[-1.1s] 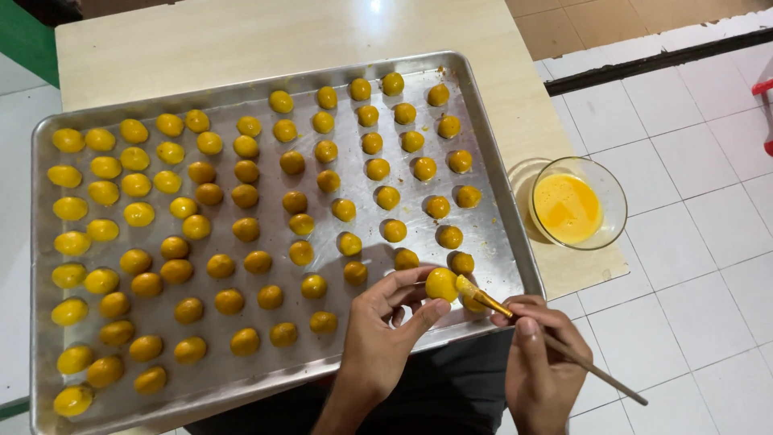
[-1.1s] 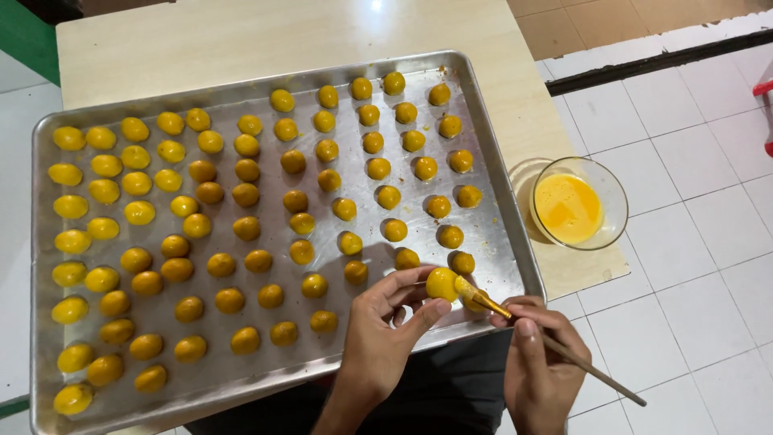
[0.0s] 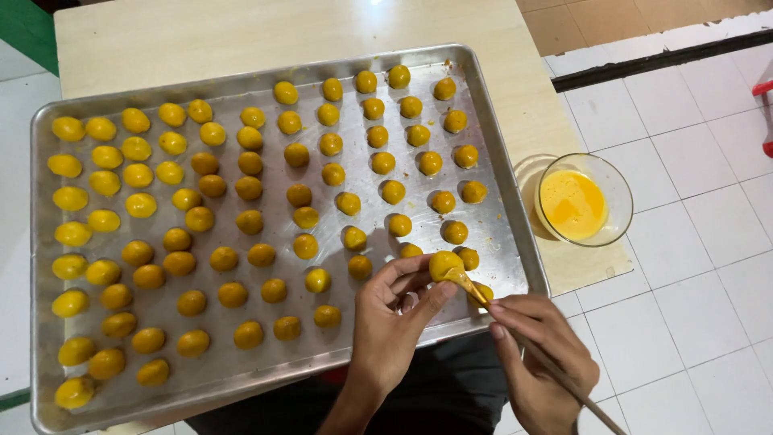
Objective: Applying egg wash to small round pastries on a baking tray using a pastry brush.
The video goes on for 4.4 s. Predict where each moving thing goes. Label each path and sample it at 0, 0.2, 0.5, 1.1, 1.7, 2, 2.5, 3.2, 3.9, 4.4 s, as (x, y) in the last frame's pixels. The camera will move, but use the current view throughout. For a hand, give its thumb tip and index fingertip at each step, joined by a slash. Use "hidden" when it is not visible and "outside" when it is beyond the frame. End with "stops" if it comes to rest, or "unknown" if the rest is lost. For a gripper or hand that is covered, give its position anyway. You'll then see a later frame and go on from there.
small round yellow pastry: (446, 266) (444, 264) (444, 266) (449, 269) (457, 275) (458, 278) (456, 275) (457, 281) (457, 277) (461, 272)
wooden-handled pastry brush: (540, 355) (539, 353) (552, 349) (544, 359) (582, 347) (599, 351) (572, 359) (574, 363) (567, 367) (575, 363)
left hand: (453, 287)/(439, 260) (445, 284)/(431, 258) (442, 280)/(431, 257) (445, 281)/(435, 268) (459, 290)/(449, 271) (460, 295)/(448, 274) (460, 291)/(448, 272) (454, 291)/(450, 265) (450, 282)/(452, 275) (456, 284)/(452, 271)
right hand: (493, 325)/(491, 312) (491, 321)/(490, 308) (506, 319)/(505, 312) (506, 326)/(509, 319) (520, 313)/(520, 300) (536, 317)/(538, 304) (523, 330)/(524, 322) (524, 333)/(526, 325) (527, 341)/(533, 332) (523, 325)/(521, 316)

